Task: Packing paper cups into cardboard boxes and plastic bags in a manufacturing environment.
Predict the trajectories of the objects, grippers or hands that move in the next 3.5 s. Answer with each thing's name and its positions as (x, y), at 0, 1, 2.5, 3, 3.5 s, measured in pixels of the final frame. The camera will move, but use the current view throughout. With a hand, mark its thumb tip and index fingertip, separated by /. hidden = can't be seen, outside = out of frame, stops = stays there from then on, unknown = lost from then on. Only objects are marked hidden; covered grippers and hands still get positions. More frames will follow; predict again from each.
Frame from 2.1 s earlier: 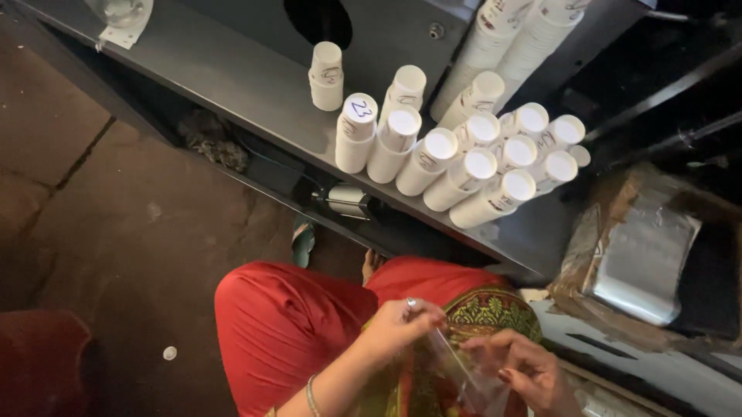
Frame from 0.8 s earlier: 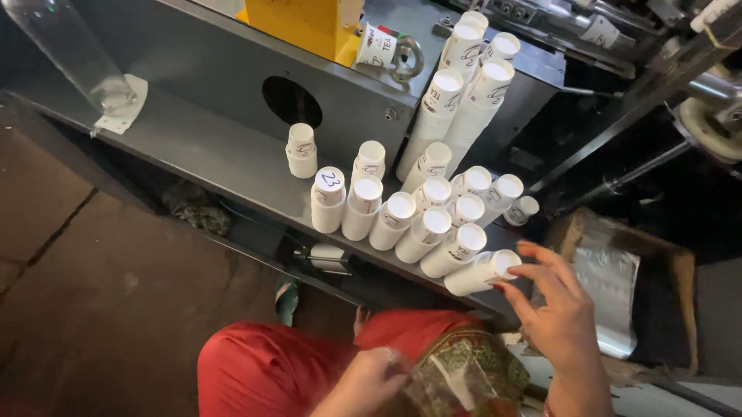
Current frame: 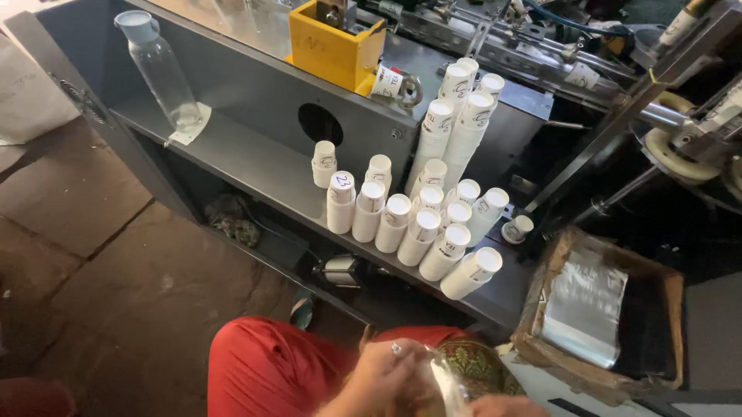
clear plastic bag: (446, 382) (481, 392) hidden hidden hidden
single paper tea cup: (388, 82) (388, 82) (388, 82) (397, 59) (453, 226)
left hand: (419, 357)/(428, 355) (459, 365)/(462, 362) (453, 315)/(458, 312) (392, 57)/(383, 64) (421, 226)/(426, 231)
right hand: (461, 394)/(459, 382) (481, 341)/(479, 343) (472, 374)/(466, 373) unknown

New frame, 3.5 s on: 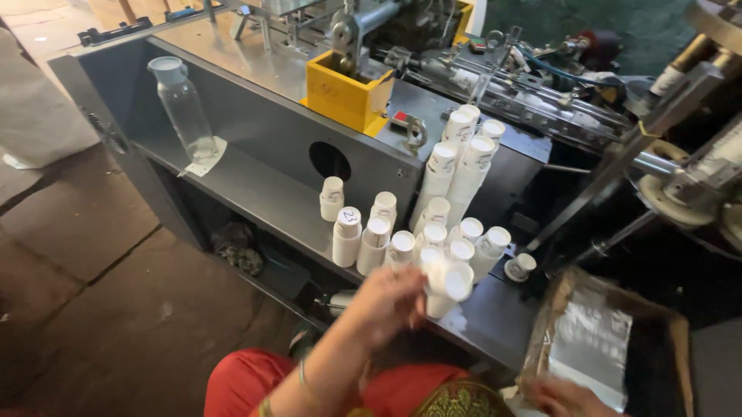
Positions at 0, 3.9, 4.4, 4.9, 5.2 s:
long stack of paper cups: hidden outside (645, 166) (499, 275) (430, 327)

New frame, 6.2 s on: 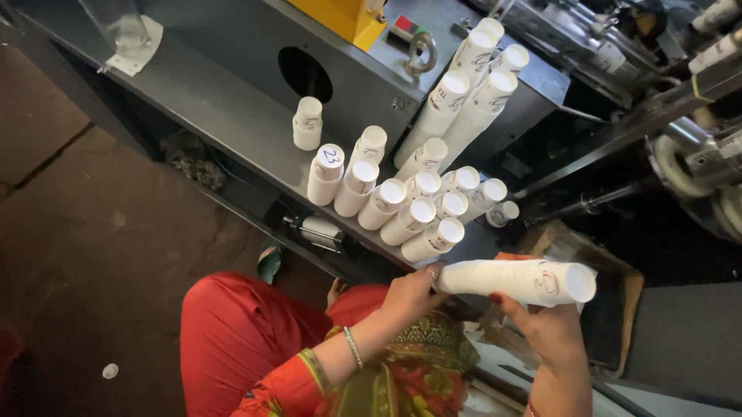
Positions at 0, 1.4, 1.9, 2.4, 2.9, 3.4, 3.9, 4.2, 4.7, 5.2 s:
long stack of paper cups: (516, 280) (526, 293) (600, 296) outside (574, 240) (499, 265) (502, 265) (506, 265) (492, 283) (463, 264)
left hand: (450, 292)/(443, 262) (471, 306)/(472, 274) (475, 301)/(474, 270) (481, 307)/(480, 277) (471, 301)/(473, 269) (427, 283)/(424, 277) (454, 279)/(444, 281) (461, 277)/(453, 285) (436, 275)/(430, 276) (420, 278)/(421, 277)
right hand: (494, 298)/(506, 264) (482, 305)/(502, 277) (524, 290)/(555, 265) (419, 44)/(431, 17) (509, 266)/(522, 221) (471, 281)/(477, 246) (467, 284)/(473, 251) (472, 280)/(480, 247) (459, 294)/(480, 270) (438, 287)/(455, 273)

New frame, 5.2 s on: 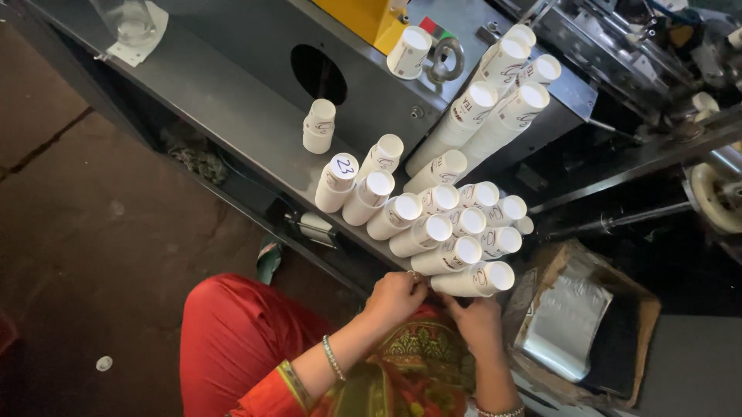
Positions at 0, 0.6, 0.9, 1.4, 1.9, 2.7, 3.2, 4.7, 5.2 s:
long stack of paper cups: (473, 280) (479, 291) (477, 286) (515, 261) stops
tall stack of paper cups: (504, 124) (504, 124) (504, 124) (504, 124) (532, 128) (552, 296) (541, 328) (606, 220) outside
small stack of paper cups: hidden hidden (542, 270) (533, 91) hidden hidden hidden hidden hidden
small stack of paper cups: hidden hidden hidden hidden hidden hidden hidden (414, 294) (384, 277)
left hand: (425, 287)/(426, 285) (470, 304)/(457, 306) (470, 301)/(460, 311) (488, 310)/(475, 305) (487, 307)/(486, 299) (507, 332)/(501, 291) (504, 354)/(495, 318) (416, 325)/(414, 276) (389, 304)/(387, 262)
right hand: (442, 295)/(460, 281) (484, 303)/(499, 274) (529, 285)/(548, 251) (514, 110)/(536, 84) (491, 153)/(501, 125) (477, 322)/(510, 294) (519, 341)/(527, 302) (554, 227)/(583, 187) (482, 39)/outside

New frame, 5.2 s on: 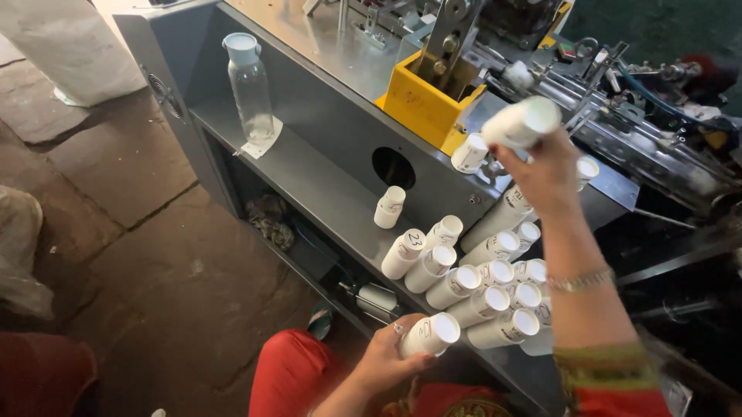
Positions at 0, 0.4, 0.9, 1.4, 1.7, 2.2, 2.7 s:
tall stack of paper cups: (519, 124) (536, 352) (596, 376) (502, 352) (504, 347) (521, 352) (502, 352)
small stack of paper cups: (429, 336) (470, 360) (496, 374) hidden hidden hidden hidden
left hand: (434, 359)/(431, 323) (475, 381)/(472, 343) (499, 394)/(494, 359) (472, 370)/(472, 340) (465, 359)/(463, 354) (496, 356)/(489, 361) (465, 389)/(463, 387)
right hand: (492, 153)/(511, 124) (531, 367)/(536, 324) (570, 381)/(572, 349) (494, 364)/(504, 331) (502, 364)/(510, 344) (514, 362)/(522, 325) (562, 303)/(573, 274)

